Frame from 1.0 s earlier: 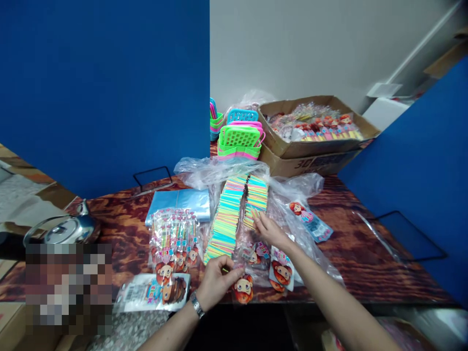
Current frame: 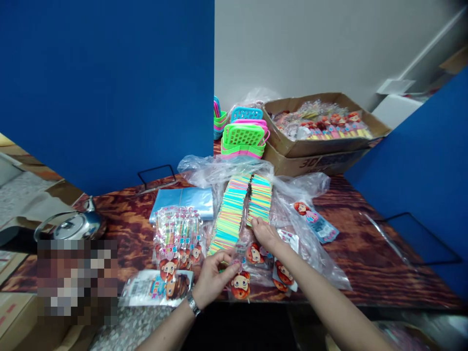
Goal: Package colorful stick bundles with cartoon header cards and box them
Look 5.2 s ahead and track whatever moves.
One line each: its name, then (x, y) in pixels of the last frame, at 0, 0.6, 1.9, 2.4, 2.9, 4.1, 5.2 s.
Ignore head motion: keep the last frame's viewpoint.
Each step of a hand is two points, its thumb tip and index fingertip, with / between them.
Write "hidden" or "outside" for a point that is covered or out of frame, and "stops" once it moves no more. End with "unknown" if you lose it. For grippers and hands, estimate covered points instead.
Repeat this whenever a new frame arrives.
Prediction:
clear bag with cartoon girl header: (240, 276) (239, 275) (237, 289) (232, 286) (230, 280) (246, 266) (179, 261)
bundle of colorful sticks: (254, 222) (250, 225) (248, 253) (244, 251) (242, 248) (270, 229) (180, 246)
left hand: (240, 263)/(235, 270) (239, 264)/(234, 271) (235, 278)/(229, 281) (231, 275)/(225, 278) (229, 269)/(225, 272) (246, 260)/(238, 267) (186, 244)/(184, 243)
right hand: (255, 226)/(252, 226) (254, 230)/(250, 228) (241, 254)/(237, 254) (237, 253)/(232, 252) (235, 249)/(230, 249) (270, 227)/(255, 224) (249, 240)/(244, 230)

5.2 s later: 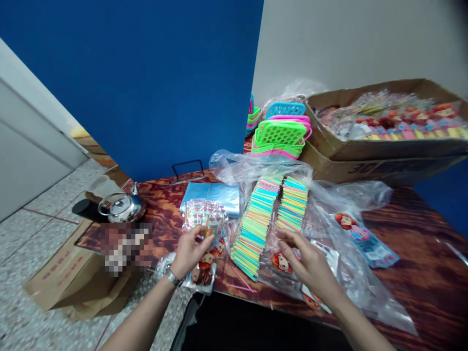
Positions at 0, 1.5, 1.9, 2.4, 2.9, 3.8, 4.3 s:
clear bag with cartoon girl header: (207, 252) (202, 238) stops
clear bag with cartoon girl header: (285, 257) (298, 270) (286, 266) (274, 286) (274, 283) (274, 270) (267, 256)
bundle of colorful sticks: hidden hidden hidden (288, 222) (291, 226) (299, 236) (273, 246)
left hand: (214, 237)/(212, 236) (298, 265)/(298, 272) (288, 275)/(272, 271) (281, 279)/(267, 277) (278, 275)/(266, 274) (272, 261)/(268, 264) (264, 254)/(270, 251)
right hand: (282, 245)/(276, 233) (313, 254)/(315, 259) (298, 241)/(289, 233) (291, 229)/(287, 230) unknown

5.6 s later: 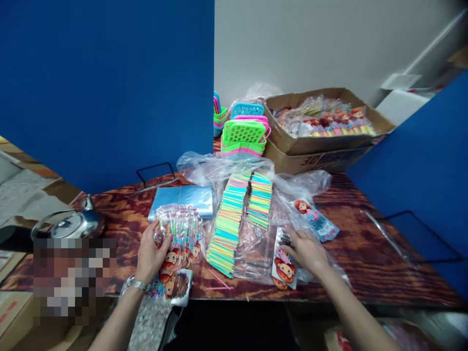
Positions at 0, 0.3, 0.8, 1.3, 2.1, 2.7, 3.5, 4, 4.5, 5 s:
clear bag with cartoon girl header: (285, 257) (284, 257) (282, 255) (269, 272) (249, 288) (249, 289) (253, 270) (247, 265) (244, 257) (225, 263)
bundle of colorful sticks: hidden hidden hidden hidden (256, 219) (256, 216) (249, 251) (273, 223) (246, 246) (223, 256)
left hand: (169, 234)/(159, 220) (172, 236)/(162, 221) (186, 236)/(177, 219) (265, 267)/(266, 271) (251, 273)/(241, 276) (249, 273)/(239, 276) (252, 256)/(243, 257) (245, 259)/(239, 263) (242, 253)/(238, 256) (218, 257)/(215, 263)
right hand: (284, 244)/(284, 230) (287, 238)/(288, 230) (296, 229)/(291, 229) (277, 252)/(276, 255) (257, 222)/(254, 213) (261, 216)/(258, 218) (249, 255)/(245, 256) (276, 219)/(266, 215) (256, 241)/(246, 226) (245, 251)/(238, 235)

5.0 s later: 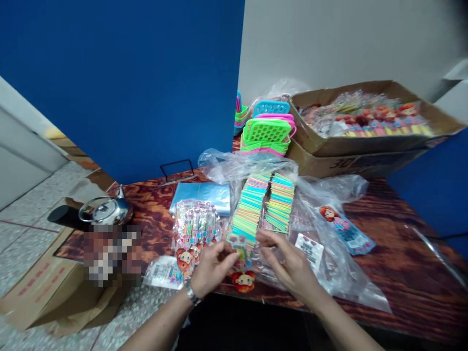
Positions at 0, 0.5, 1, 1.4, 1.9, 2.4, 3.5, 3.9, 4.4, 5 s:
clear bag with cartoon girl header: (241, 261) (191, 241) (195, 241) stops
clear bag with cartoon girl header: (307, 258) (300, 264) (302, 262) (297, 265) (268, 269) (260, 286) (260, 290) (260, 289) (263, 271) (269, 243)
bundle of colorful sticks: (240, 253) (192, 231) (194, 230) stops
left hand: (235, 254)/(232, 259) (192, 221)/(185, 209) (190, 219)/(183, 207) (238, 242)/(239, 223) (270, 269)/(261, 272) (264, 277)/(256, 280) (265, 283)/(257, 284) (265, 282)/(256, 283) (261, 260)/(252, 261) (268, 235)/(260, 237)
right hand: (264, 251)/(257, 234) (309, 245)/(310, 233) (321, 241)/(311, 236) (323, 242)/(313, 239) (286, 242)/(277, 241) (273, 235)/(269, 236) (280, 224)/(277, 223) (277, 220)/(273, 220) (279, 221)/(275, 224) (275, 227)/(271, 230)

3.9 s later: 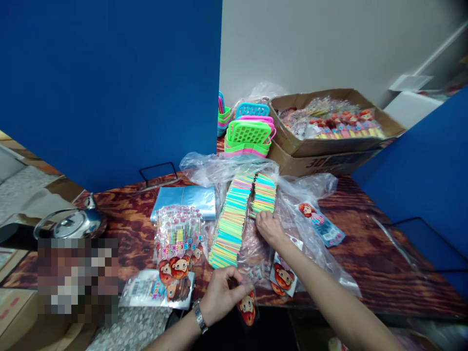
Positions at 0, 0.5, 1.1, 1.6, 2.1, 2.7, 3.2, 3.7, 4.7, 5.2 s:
clear bag with cartoon girl header: (246, 294) (249, 277) (255, 248) (249, 253) (255, 259) (252, 281) (249, 276) (247, 266) (239, 256) (238, 262)
bundle of colorful sticks: (260, 215) (262, 218) (260, 223) (260, 217) (258, 238) (258, 237) (263, 215) (279, 217) (243, 246) (241, 256)
single pink stick: (226, 293) (226, 293) (226, 293) (226, 293) (226, 293) hidden hidden hidden hidden (250, 278)
left hand: (252, 286)/(243, 288) (247, 264)/(239, 266) (253, 239)/(246, 241) (246, 246)/(239, 247) (261, 253)/(255, 252) (251, 268)/(249, 263) (246, 263)/(238, 265) (245, 258)/(240, 263) (239, 255)/(242, 253) (236, 265)/(239, 256)
right hand: (262, 221)/(259, 220) (263, 221)/(260, 225) (260, 228)/(256, 230) (267, 220)/(261, 217) (251, 243)/(249, 246) (253, 242)/(249, 243) (260, 217)/(262, 218) (276, 212)/(269, 214) (260, 242)/(252, 233) (264, 262)/(251, 259)

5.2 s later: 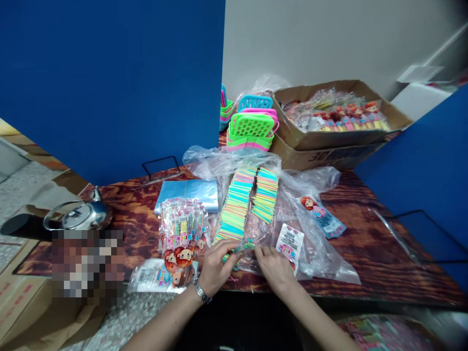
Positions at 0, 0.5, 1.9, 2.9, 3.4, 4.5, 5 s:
clear bag with cartoon girl header: (242, 251) (242, 252) (192, 238) (181, 237) (183, 240) (178, 230) (169, 232)
bundle of colorful sticks: (244, 246) (244, 249) (192, 233) (181, 229) (182, 229) (178, 218) (170, 220)
pile of filled cartoon stick packets: (184, 228) (184, 228) (184, 228) (184, 228) (184, 228) (180, 228) (174, 230)
single pink stick: (252, 267) (259, 236) hidden hidden hidden hidden hidden
left hand: (239, 253)/(243, 246) (240, 257)/(244, 251) (190, 246)/(190, 246) (180, 240)/(175, 228) (179, 237)/(173, 216) (177, 227)/(161, 207) (172, 231)/(172, 208)
right hand: (267, 253)/(254, 250) (262, 238)/(268, 221) (245, 253)/(235, 248) (190, 220)/(191, 223) (192, 234)/(193, 215) (183, 223)/(203, 196) (176, 225)/(197, 191)

